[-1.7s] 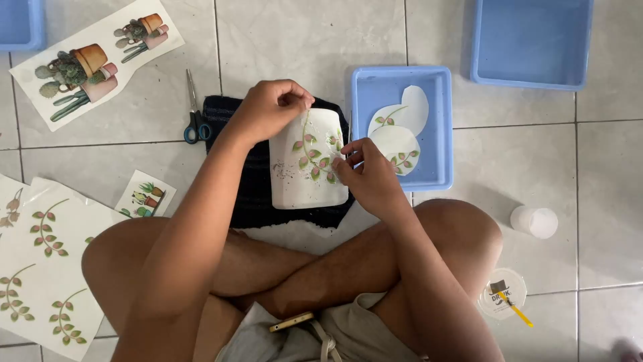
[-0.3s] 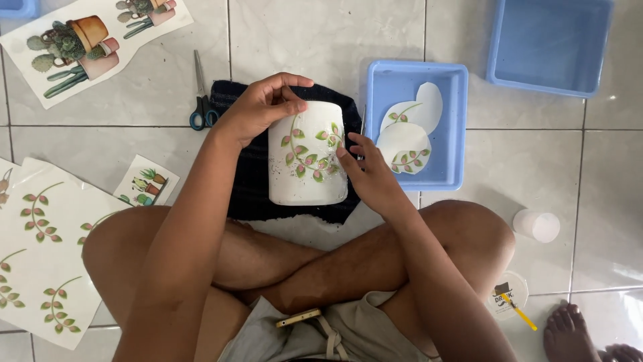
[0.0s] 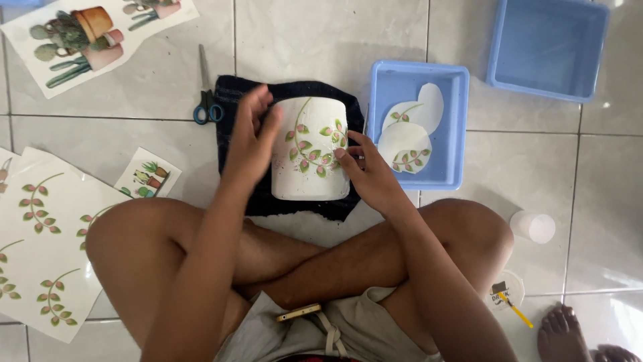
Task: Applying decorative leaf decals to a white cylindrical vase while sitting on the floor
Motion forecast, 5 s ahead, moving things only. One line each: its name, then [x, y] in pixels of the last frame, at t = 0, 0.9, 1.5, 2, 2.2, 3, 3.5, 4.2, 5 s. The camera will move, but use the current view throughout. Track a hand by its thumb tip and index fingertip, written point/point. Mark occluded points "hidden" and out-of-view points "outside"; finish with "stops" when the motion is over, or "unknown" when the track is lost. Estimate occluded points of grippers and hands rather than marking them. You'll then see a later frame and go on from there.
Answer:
white cylindrical vase: [310, 149] [310, 145] [316, 154] [314, 152] [313, 151] [315, 155] [326, 155] stops
leaf sprig decal: [309, 151] [308, 143] [323, 154] [321, 153] [319, 152] [320, 152] [336, 148] [340, 155] [347, 159]
left hand: [284, 108]/[268, 87] [287, 139]/[273, 103] [313, 128]/[306, 118] [315, 134]/[306, 110] [313, 134]/[306, 105] [321, 96]/[316, 114] [332, 102]/[331, 106] [337, 109]/[333, 110] [342, 143]/[362, 106]
right hand: [339, 146]/[351, 135] [321, 159]/[351, 133] [322, 107]/[325, 101] [313, 105]/[323, 119] [311, 102]/[321, 115] [362, 56]/[343, 82] [411, 138]/[396, 137] [397, 140]/[390, 137] [349, 146]/[348, 137]

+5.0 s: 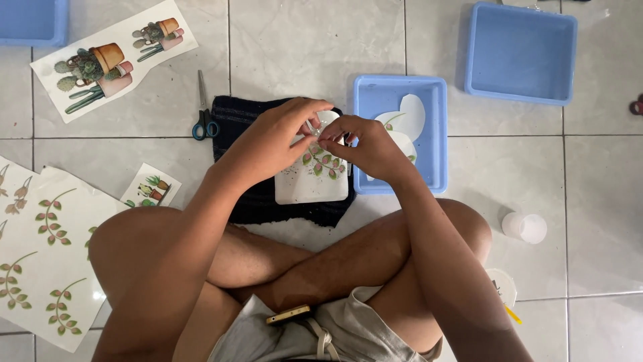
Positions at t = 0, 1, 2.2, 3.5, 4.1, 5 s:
leaf sprig decal: [321, 157] [318, 193] hidden hidden [322, 180] [315, 158]
left hand: [312, 140]/[328, 103] [312, 231]/[341, 204] [280, 242]/[315, 207] [269, 261]/[296, 231] [317, 173]/[336, 122] [310, 122]/[324, 90]
right hand: [325, 146]/[323, 138] [364, 130]/[353, 125] [372, 105]/[369, 116] [328, 186]/[301, 153] [341, 182]/[326, 171] [340, 161]/[331, 162]

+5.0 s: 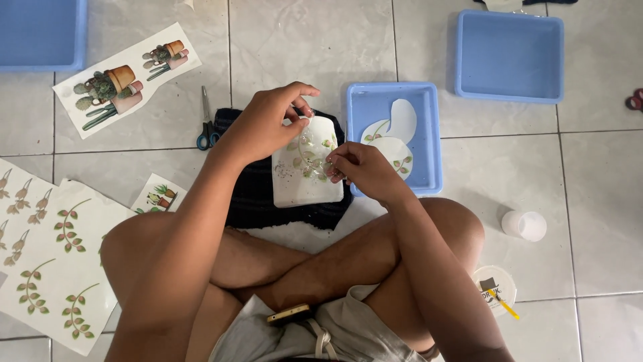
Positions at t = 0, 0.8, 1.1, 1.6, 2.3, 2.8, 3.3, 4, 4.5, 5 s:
leaf sprig decal: [310, 158] [307, 152] [307, 152] [305, 154] [307, 158] [303, 156] [299, 149] [293, 150] stops
left hand: [303, 123]/[315, 91] [300, 113]/[313, 92] [299, 114]/[310, 93] [289, 104]/[300, 97] [303, 128]/[306, 119] [296, 119]/[296, 110] [303, 167]/[282, 112] [300, 174]/[275, 111] [298, 178]/[270, 113] [289, 168]/[267, 118]
right hand: [336, 160]/[329, 161] [333, 157]/[332, 155] [336, 164]/[335, 158] [340, 162]/[347, 155] [346, 156]/[351, 147] [343, 153]/[349, 155] [311, 152]/[337, 158] [290, 174]/[329, 151] [297, 175]/[330, 149] [313, 152]/[331, 150]

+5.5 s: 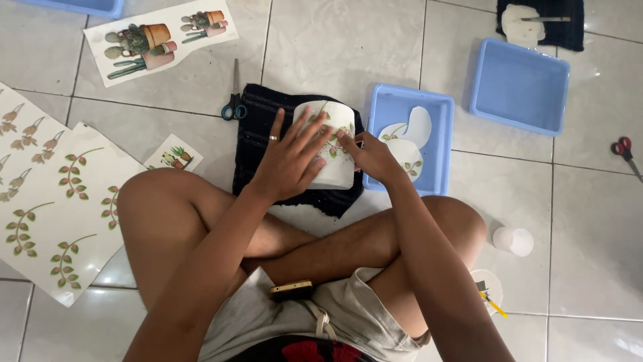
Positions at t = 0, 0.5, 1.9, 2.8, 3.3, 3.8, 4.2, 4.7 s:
leaf sprig decal: [329, 136] [327, 139] [322, 145] [314, 135] [314, 134] [314, 133] [314, 135] [323, 140]
left hand: [325, 161]/[335, 129] [333, 190]/[331, 137] [322, 194]/[323, 134] [329, 185]/[321, 152] [329, 183]/[321, 151] [327, 183]/[328, 148] [329, 195]/[331, 144] [304, 142]/[317, 121]
right hand: [341, 137]/[354, 144] [363, 126]/[355, 145] [354, 133]/[349, 153] [331, 148]/[351, 145] [332, 147]/[353, 144] [347, 130]/[347, 141] [370, 130]/[372, 138] [357, 135]/[322, 126]

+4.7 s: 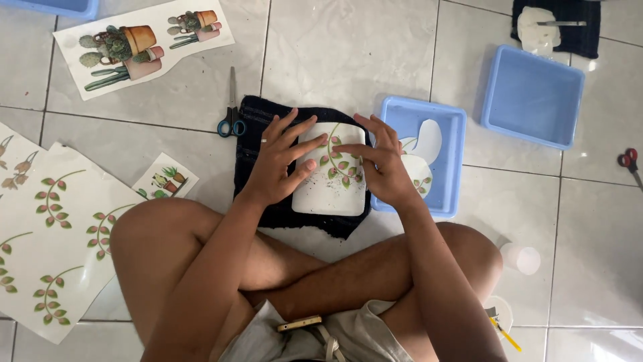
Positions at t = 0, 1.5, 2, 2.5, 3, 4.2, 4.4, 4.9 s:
white cylindrical vase: [330, 169] [311, 166] [328, 163] [340, 169] [339, 184] [352, 166] [345, 160] [308, 161]
leaf sprig decal: [338, 162] [296, 213] stops
left hand: [317, 164]/[328, 139] [262, 106]/[277, 88] [340, 215]/[318, 219] [361, 223]/[349, 218] [360, 240]/[337, 241] [322, 240]/[325, 197] [334, 235]/[341, 197] [218, 158]/[248, 160]
right hand: [372, 155]/[335, 145] [383, 145]/[367, 141] [399, 155]/[393, 146] [467, 249]/[454, 233] [456, 235]/[451, 213] [418, 182]/[410, 177] [414, 180]/[406, 175] [421, 179]/[412, 171]

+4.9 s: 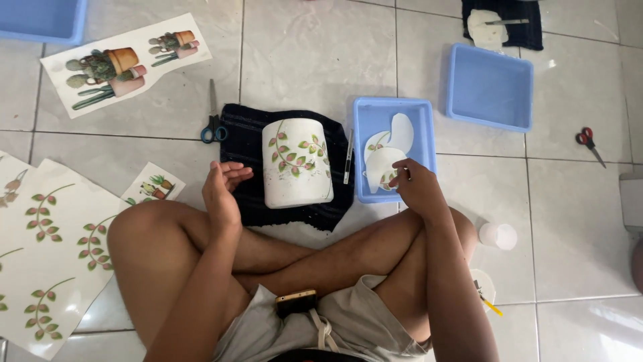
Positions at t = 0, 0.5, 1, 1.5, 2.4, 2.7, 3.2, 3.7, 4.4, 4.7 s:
white cylindrical vase: [297, 163] [283, 162] [278, 163] [284, 164] [293, 187] [305, 201] [311, 207] [309, 190] stops
silver craft knife: [349, 158] [349, 158] [349, 158] [349, 158] [381, 156] [409, 159] [401, 162] [387, 177] [380, 209] [374, 222]
left hand: [214, 163]/[242, 165] [263, 175]/[234, 149] [241, 181]/[237, 150] [243, 146]/[249, 133] [305, 154]/[292, 169] [316, 183]/[303, 197] [303, 173]/[311, 176] [305, 145]/[305, 164] [309, 144]/[310, 159] [314, 149]/[304, 130]
right hand: [403, 173]/[395, 168] [399, 176]/[395, 172] [393, 179]/[388, 177] [372, 187]/[363, 184] [380, 164]/[372, 166] [410, 173]/[423, 143] [398, 183]/[391, 173] [382, 167]/[373, 178] [376, 198]/[359, 203] [371, 223]/[362, 207]

